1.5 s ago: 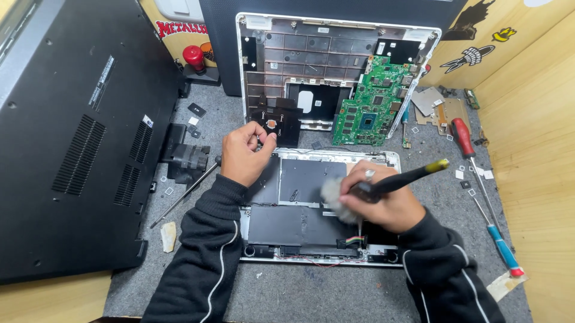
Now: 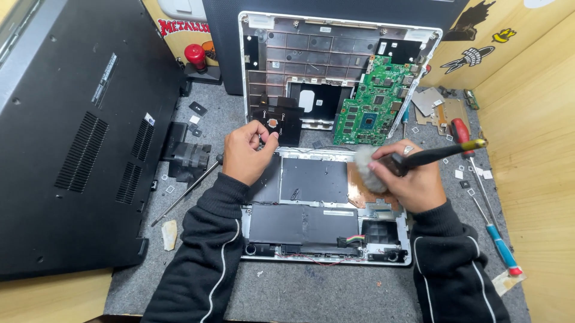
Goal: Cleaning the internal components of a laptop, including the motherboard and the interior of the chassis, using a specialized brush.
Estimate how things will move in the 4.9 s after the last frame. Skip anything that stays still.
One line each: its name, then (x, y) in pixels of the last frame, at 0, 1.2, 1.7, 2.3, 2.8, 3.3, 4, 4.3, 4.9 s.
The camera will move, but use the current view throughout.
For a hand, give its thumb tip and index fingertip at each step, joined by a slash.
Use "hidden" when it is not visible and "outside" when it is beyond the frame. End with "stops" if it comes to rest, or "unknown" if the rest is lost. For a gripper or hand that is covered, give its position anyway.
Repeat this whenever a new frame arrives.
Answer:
black-handled brush with white bristles: (404, 162) (338, 213) (332, 220) (368, 178) (391, 161) (383, 157) (344, 194) (369, 171) (351, 193)
right hand: (372, 165)/(373, 158) (321, 232)/(313, 221) (314, 235)/(307, 227) (351, 189)/(348, 179) (367, 167)/(368, 162) (374, 163)/(377, 157) (357, 193)/(350, 178) (354, 184)/(347, 170) (349, 192)/(342, 177)

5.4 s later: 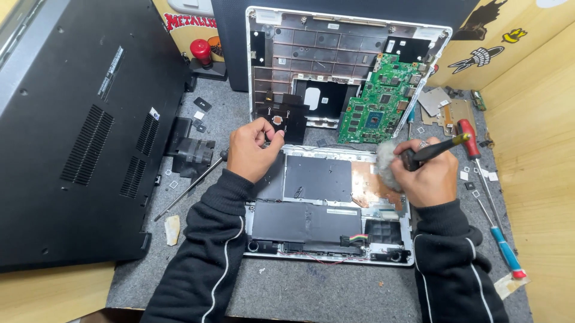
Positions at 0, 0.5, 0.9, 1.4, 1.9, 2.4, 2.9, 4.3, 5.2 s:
black-handled brush with white bristles: (414, 159) (366, 188) (393, 164) (370, 176) (360, 181) (409, 154) (369, 181) (417, 155) (397, 159)
right hand: (398, 160)/(397, 154) (335, 200)/(331, 195) (395, 165)/(386, 162) (344, 188)/(339, 176) (362, 180)/(357, 169) (387, 155)/(391, 145) (343, 201)/(341, 193) (395, 147)/(396, 150) (374, 151)/(372, 153)

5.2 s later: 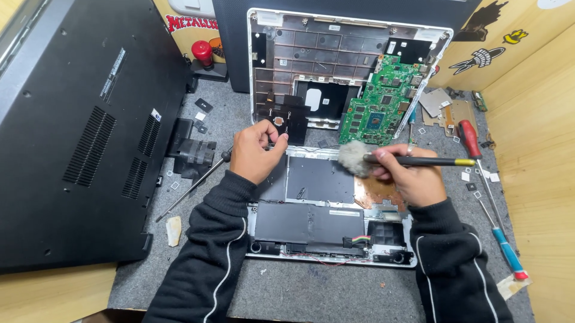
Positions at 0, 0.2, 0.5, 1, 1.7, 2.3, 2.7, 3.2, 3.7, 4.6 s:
black-handled brush with white bristles: (398, 161) (413, 159) (397, 163) (376, 182) (385, 174) (396, 168) (384, 179) (388, 186) (377, 189) (365, 181)
left hand: (283, 138)/(274, 144) (284, 139)/(274, 144) (285, 147)/(274, 146) (285, 152)/(276, 148) (278, 148)/(278, 148) stops
right hand: (376, 152)/(373, 155) (393, 147)/(395, 152) (375, 156)/(375, 154) (360, 170)/(354, 173) (366, 163)/(367, 157) (372, 153)/(375, 151) (353, 178)/(351, 175) (365, 176)/(363, 183) (355, 185)/(352, 187) (345, 184)/(343, 181)

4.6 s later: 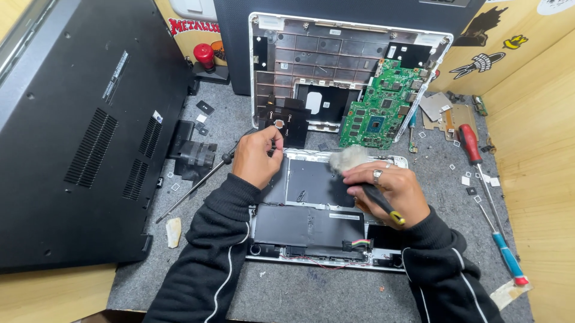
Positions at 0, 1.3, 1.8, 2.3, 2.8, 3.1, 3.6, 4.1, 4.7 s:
black-handled brush with white bristles: (365, 185) (362, 180) (390, 169) (388, 178) (377, 188) (374, 180) (386, 171) (370, 182) (380, 166)
left hand: (277, 151)/(277, 151) (278, 151)/(277, 151) (284, 153)/(278, 151) (287, 151)/(278, 150) stops
right hand: (345, 187)/(343, 184) (359, 179)/(349, 178) (381, 169)/(376, 171) (373, 181)/(378, 192) (356, 192)/(372, 207) (358, 177)/(366, 192) (380, 172)/(377, 180) (363, 182)/(361, 179) (372, 165)/(369, 163)

